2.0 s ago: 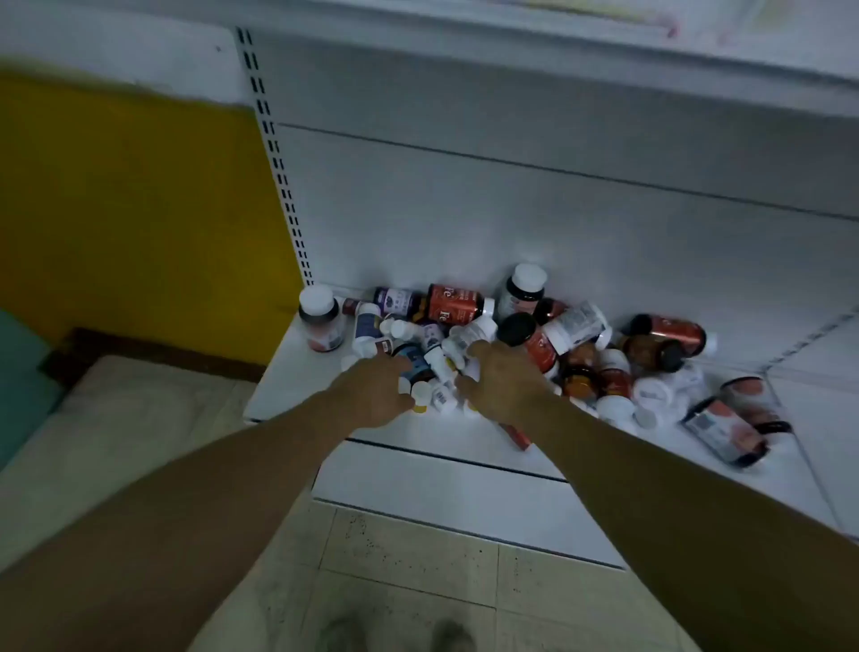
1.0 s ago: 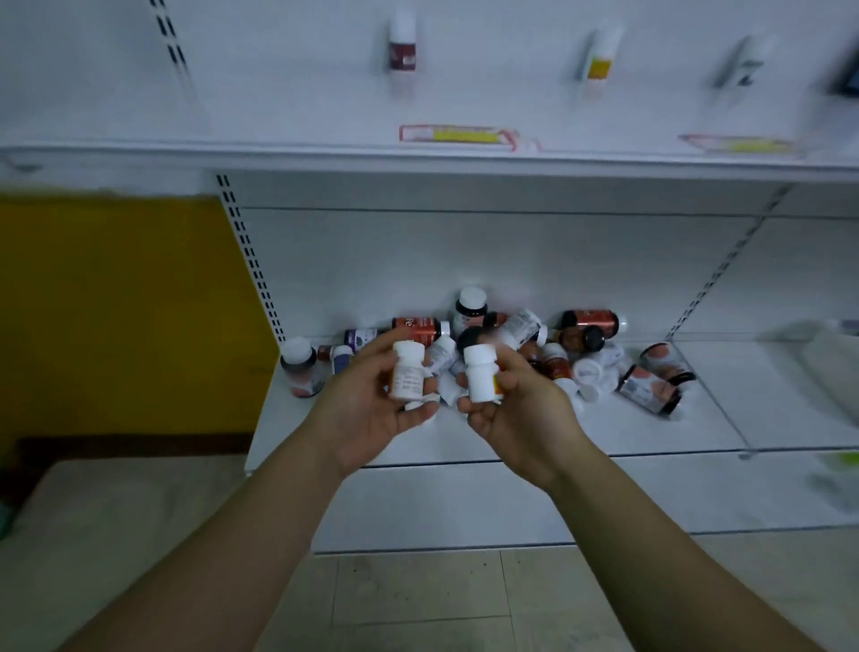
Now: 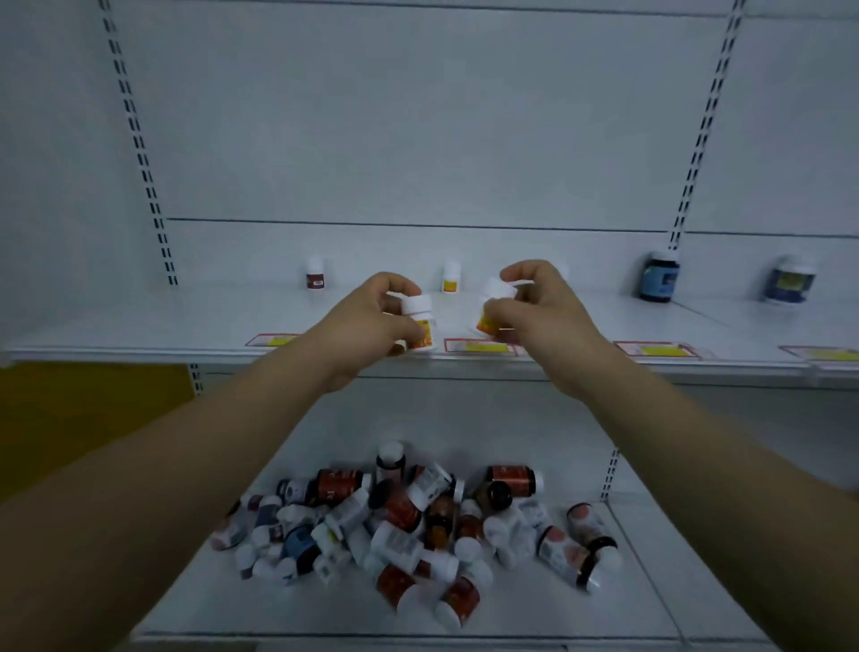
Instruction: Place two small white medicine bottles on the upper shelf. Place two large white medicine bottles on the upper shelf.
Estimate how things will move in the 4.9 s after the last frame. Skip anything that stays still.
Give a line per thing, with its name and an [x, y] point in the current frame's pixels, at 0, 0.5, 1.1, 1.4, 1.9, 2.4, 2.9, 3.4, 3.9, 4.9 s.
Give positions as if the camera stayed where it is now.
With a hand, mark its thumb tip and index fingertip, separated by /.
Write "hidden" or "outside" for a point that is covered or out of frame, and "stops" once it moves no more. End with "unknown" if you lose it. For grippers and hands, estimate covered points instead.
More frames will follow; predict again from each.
small white bottle with yellow label: [417, 323] [448, 297] [452, 284] stops
small white bottle with yellow label: [495, 308] [483, 294] [475, 278] stops
large white bottle with grey-white label: [396, 544] [396, 544] [396, 544] [396, 544] [396, 544] [396, 544] [396, 544] [396, 544] [390, 534] [381, 516]
large white bottle with red label: [460, 598] [460, 598] [460, 598] [460, 598] [460, 598] [460, 598] [460, 598] [460, 598] [467, 586] [478, 546]
left hand: [421, 337]/[425, 299] [452, 305]/[449, 281] [454, 292]/[443, 285] [457, 288]/[438, 282] [422, 300]/[401, 283] [324, 483]/[318, 428] [357, 632]/[346, 581] [396, 556]/[378, 551] [405, 531]/[375, 524] [370, 491]/[396, 503]
right hand: [485, 305]/[496, 278] [474, 294]/[483, 271] [472, 284]/[481, 265] [468, 286]/[478, 268] [436, 278]/[440, 248] [319, 385]/[326, 327] [411, 549]/[420, 520] [449, 582]/[461, 560] [454, 588]/[487, 566] [485, 541]/[470, 521]

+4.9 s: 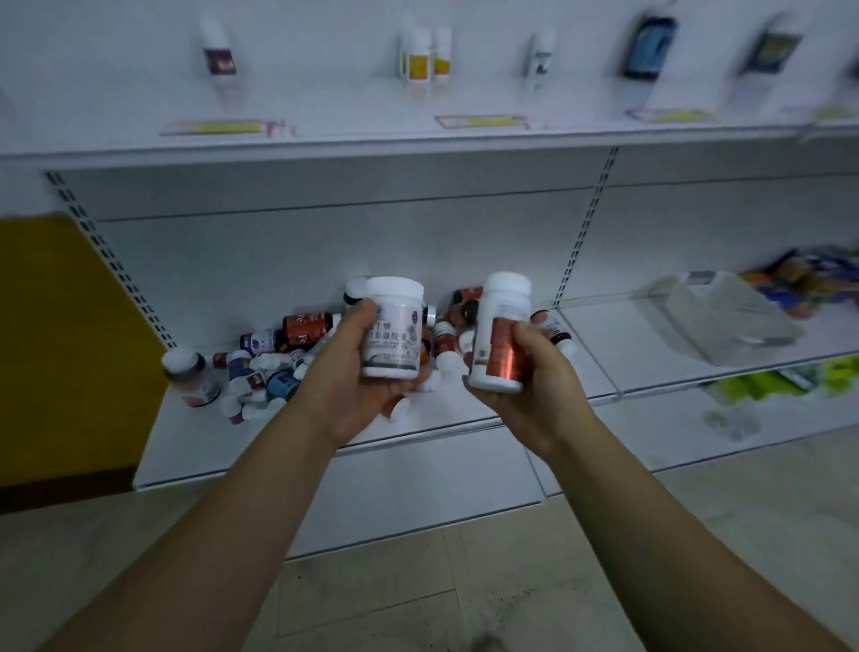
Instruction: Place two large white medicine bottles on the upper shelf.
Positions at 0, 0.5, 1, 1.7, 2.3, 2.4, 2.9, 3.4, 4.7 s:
large white bottle with grey-white label: [392, 328] [605, 261] outside outside outside outside outside outside outside
large white bottle with red label: [501, 333] [829, 254] outside outside outside outside outside outside outside
left hand: [376, 305]/[406, 313] [593, 224]/[633, 226] outside outside outside outside outside outside outside
right hand: [508, 328]/[481, 319] outside/[763, 241] outside outside outside outside outside outside outside

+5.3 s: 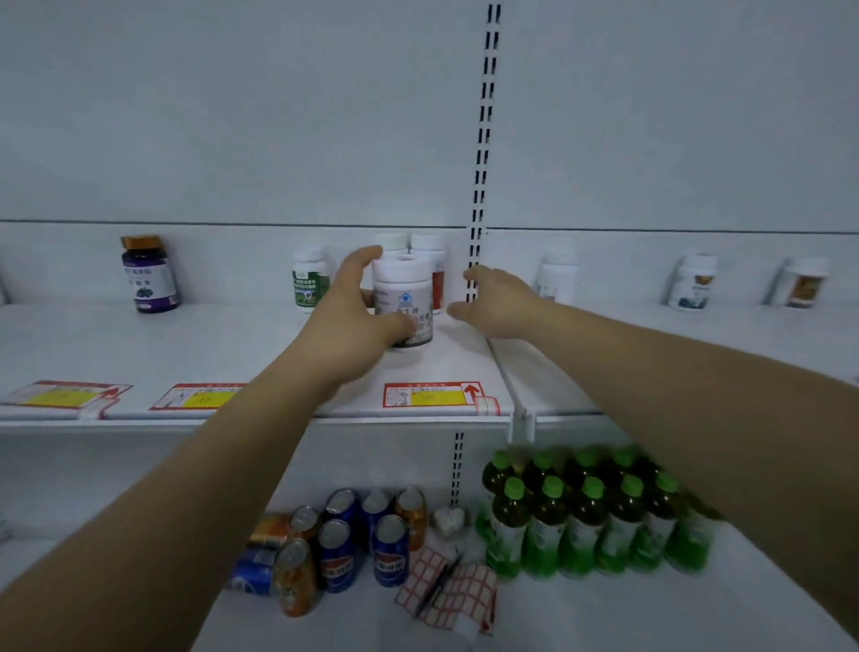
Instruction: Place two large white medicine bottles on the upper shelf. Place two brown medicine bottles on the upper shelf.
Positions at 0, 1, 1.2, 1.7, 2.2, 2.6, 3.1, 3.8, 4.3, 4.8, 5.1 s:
large white bottle with grey-white label: [404, 301] outside outside outside outside outside outside outside outside hidden hidden
left hand: [412, 319]/[384, 246] outside outside outside outside outside outside outside outside outside outside
right hand: [445, 302]/[467, 269] outside outside outside outside outside outside outside outside outside/[565, 621] outside

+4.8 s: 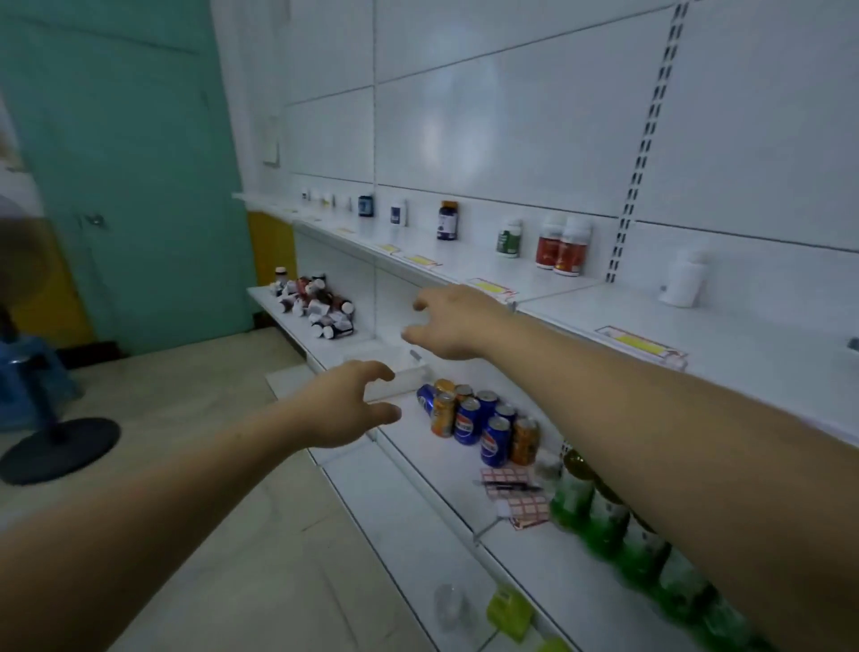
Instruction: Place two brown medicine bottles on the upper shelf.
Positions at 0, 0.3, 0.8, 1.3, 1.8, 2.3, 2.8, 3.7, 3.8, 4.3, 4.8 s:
brown bottle with pink label and white cap: hidden [325, 325] [325, 325] [325, 325] [325, 325] [327, 324] [323, 328] [314, 323] [312, 319] [283, 277] [282, 261]
brown bottle with pink label and white cap: hidden [341, 326] [341, 326] [341, 326] [341, 326] [342, 326] [342, 331] [334, 327] [329, 322] [294, 285] [291, 268]
left hand: [403, 410]/[396, 373] [331, 389]/[323, 365] [308, 338]/[302, 327] [275, 320]/[276, 312] [295, 314]/[296, 310] [317, 328]/[328, 319] [313, 323]/[312, 323] [314, 311]/[317, 303] [310, 304]/[309, 301] [272, 252]/[285, 264] [274, 236]/[279, 248]
right hand: [401, 325]/[414, 298] [340, 332]/[351, 314] [310, 307]/[321, 298] [293, 300]/[307, 298] [315, 310]/[327, 310] [327, 325]/[334, 321] [328, 328]/[342, 324] [329, 313]/[340, 310] [327, 306]/[335, 304] [293, 266]/[297, 266] [286, 244]/[289, 241]

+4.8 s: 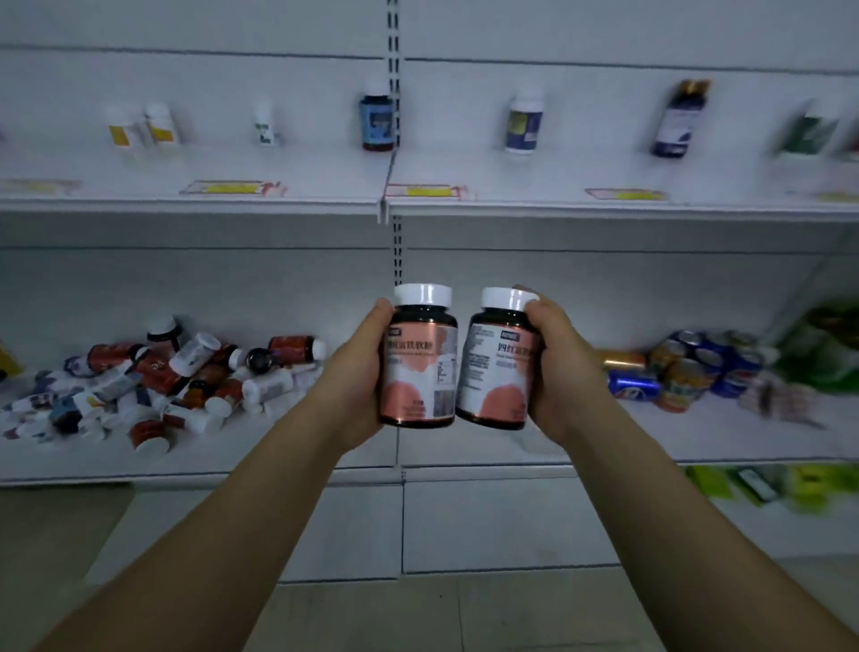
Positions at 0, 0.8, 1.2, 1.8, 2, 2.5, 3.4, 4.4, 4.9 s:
brown bottle with pink label and white cap: [419, 356] outside outside outside outside outside outside outside outside
brown bottle with pink label and white cap: [498, 358] outside outside outside outside outside outside outside outside
left hand: [385, 303]/[435, 327] outside outside outside outside outside outside outside outside
right hand: [518, 307]/[504, 293] outside outside outside outside outside outside outside outside

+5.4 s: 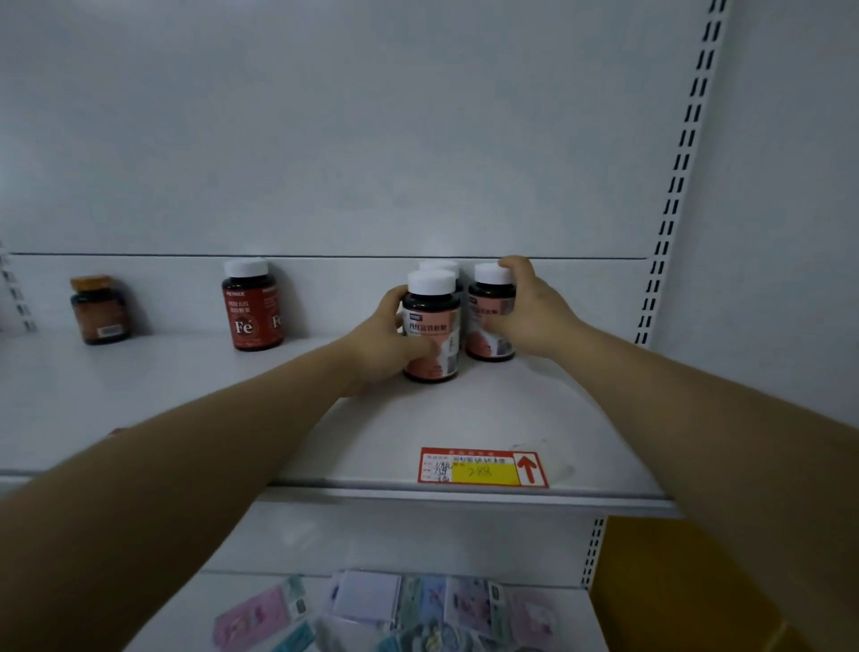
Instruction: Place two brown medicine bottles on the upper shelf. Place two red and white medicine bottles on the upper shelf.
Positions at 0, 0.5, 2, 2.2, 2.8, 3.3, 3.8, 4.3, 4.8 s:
brown bottle with pink label and white cap: [431, 325] [449, 323] hidden hidden hidden hidden hidden hidden hidden
left hand: [437, 354]/[423, 292] [450, 349]/[437, 290] outside outside outside outside outside outside outside
right hand: [479, 315]/[500, 260] [486, 312]/[511, 255] outside outside outside outside outside outside outside

